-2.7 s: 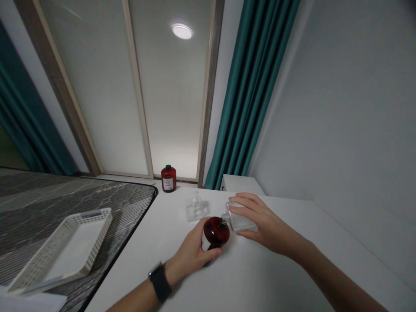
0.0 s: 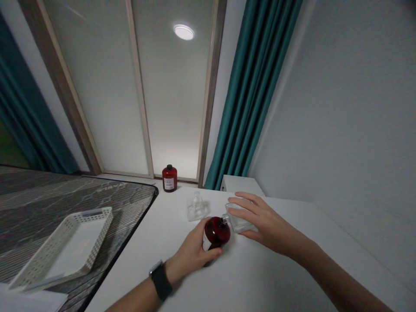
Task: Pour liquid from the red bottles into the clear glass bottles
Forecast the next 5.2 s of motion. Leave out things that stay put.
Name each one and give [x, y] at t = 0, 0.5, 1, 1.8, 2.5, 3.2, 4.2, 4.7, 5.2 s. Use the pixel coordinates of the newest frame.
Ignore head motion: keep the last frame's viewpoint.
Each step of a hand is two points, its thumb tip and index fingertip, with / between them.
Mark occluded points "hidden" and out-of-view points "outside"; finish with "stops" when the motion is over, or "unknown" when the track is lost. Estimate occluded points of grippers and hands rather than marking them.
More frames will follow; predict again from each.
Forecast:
square clear glass bottle: [241, 219] [241, 219] [241, 219] [242, 219] [242, 216] [239, 223] [243, 210] [226, 199] [221, 199]
left hand: [220, 251]/[217, 220] [220, 251]/[217, 220] [220, 251]/[217, 220] [222, 252]/[218, 221] [218, 248]/[214, 219] [217, 243]/[213, 216] [211, 222]/[212, 210] [219, 192]/[221, 188] [218, 201]/[211, 186]
right hand: [241, 229]/[227, 213] [242, 229]/[227, 213] [243, 230]/[227, 214] [239, 232]/[227, 213] [244, 222]/[244, 198] [246, 223]/[245, 211] [243, 213]/[249, 202] [226, 207]/[232, 190] [234, 210]/[231, 198]

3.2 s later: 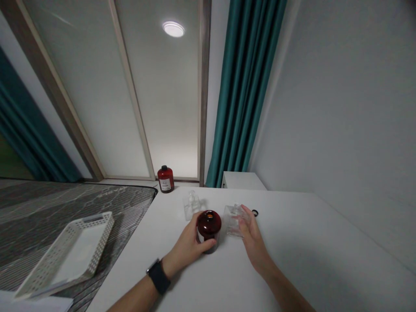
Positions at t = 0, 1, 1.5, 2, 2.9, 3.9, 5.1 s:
dark red bottle with white label: [209, 230] [216, 235] stops
square clear glass bottle: [235, 219] [238, 206] [219, 196] [214, 196] [216, 200] stops
left hand: [212, 240]/[209, 213] [204, 220]/[206, 208] [211, 189]/[214, 185] [211, 198]/[205, 184] [208, 207]/[206, 191] [209, 209]/[209, 192] [208, 210]/[209, 196]
right hand: [241, 219]/[241, 207] [237, 209]/[243, 198] [219, 204]/[224, 187] [228, 206]/[224, 194] [229, 215]/[226, 199] [232, 220]/[229, 202] [234, 220]/[232, 202]

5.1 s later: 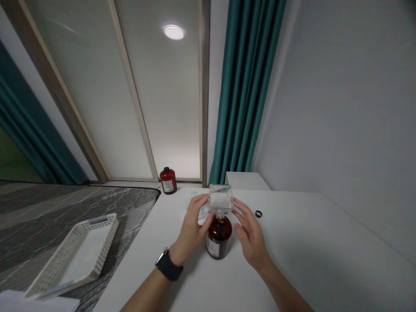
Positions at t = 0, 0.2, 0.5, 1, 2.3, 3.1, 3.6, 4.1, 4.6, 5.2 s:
left hand: [211, 211]/[211, 197] [211, 212]/[211, 198] [210, 212]/[211, 199] [211, 212]/[211, 198] [211, 215]/[213, 199] [210, 218]/[212, 200] [208, 217]/[210, 196] [208, 218]/[211, 198] [209, 222]/[210, 198] [209, 224]/[211, 199]

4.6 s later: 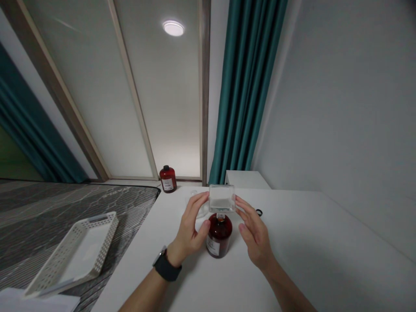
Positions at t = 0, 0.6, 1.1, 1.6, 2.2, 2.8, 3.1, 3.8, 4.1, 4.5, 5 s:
left hand: [209, 220]/[210, 197] [209, 223]/[211, 198] [209, 224]/[212, 198] [209, 225]/[212, 198] [209, 227]/[211, 199] stops

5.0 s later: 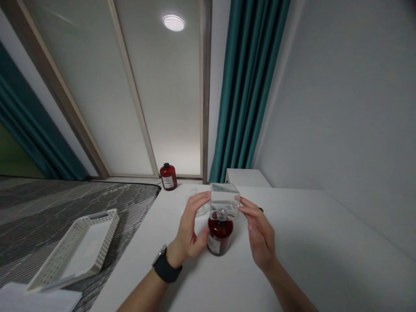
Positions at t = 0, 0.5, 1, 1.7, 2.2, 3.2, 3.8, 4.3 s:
square clear glass bottle: [225, 201] [225, 201] [224, 202] [225, 203] [225, 203] [221, 195] stops
left hand: [209, 229]/[211, 199] [208, 230]/[210, 200] [208, 230]/[210, 201] [208, 232]/[210, 203] [208, 232]/[210, 204] [218, 235]/[211, 187] [217, 245]/[211, 189] [219, 240]/[210, 186]

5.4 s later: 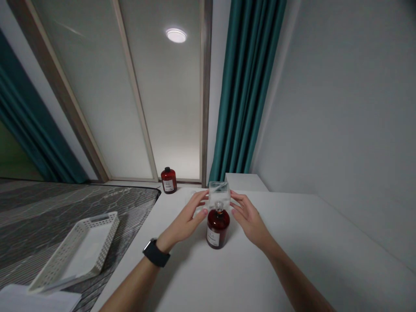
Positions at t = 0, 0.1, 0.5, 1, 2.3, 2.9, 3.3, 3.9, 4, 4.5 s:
left hand: [208, 209]/[212, 191] [208, 211]/[213, 192] [211, 215]/[214, 193] [211, 214]/[214, 191] [210, 217]/[213, 193] [209, 219]/[213, 195] stops
right hand: [232, 207]/[229, 198] [233, 206]/[231, 199] [234, 205]/[232, 200] [234, 204]/[231, 190] [237, 209]/[232, 198] [237, 212]/[232, 199] [238, 213]/[233, 201] [239, 215]/[233, 202] stops

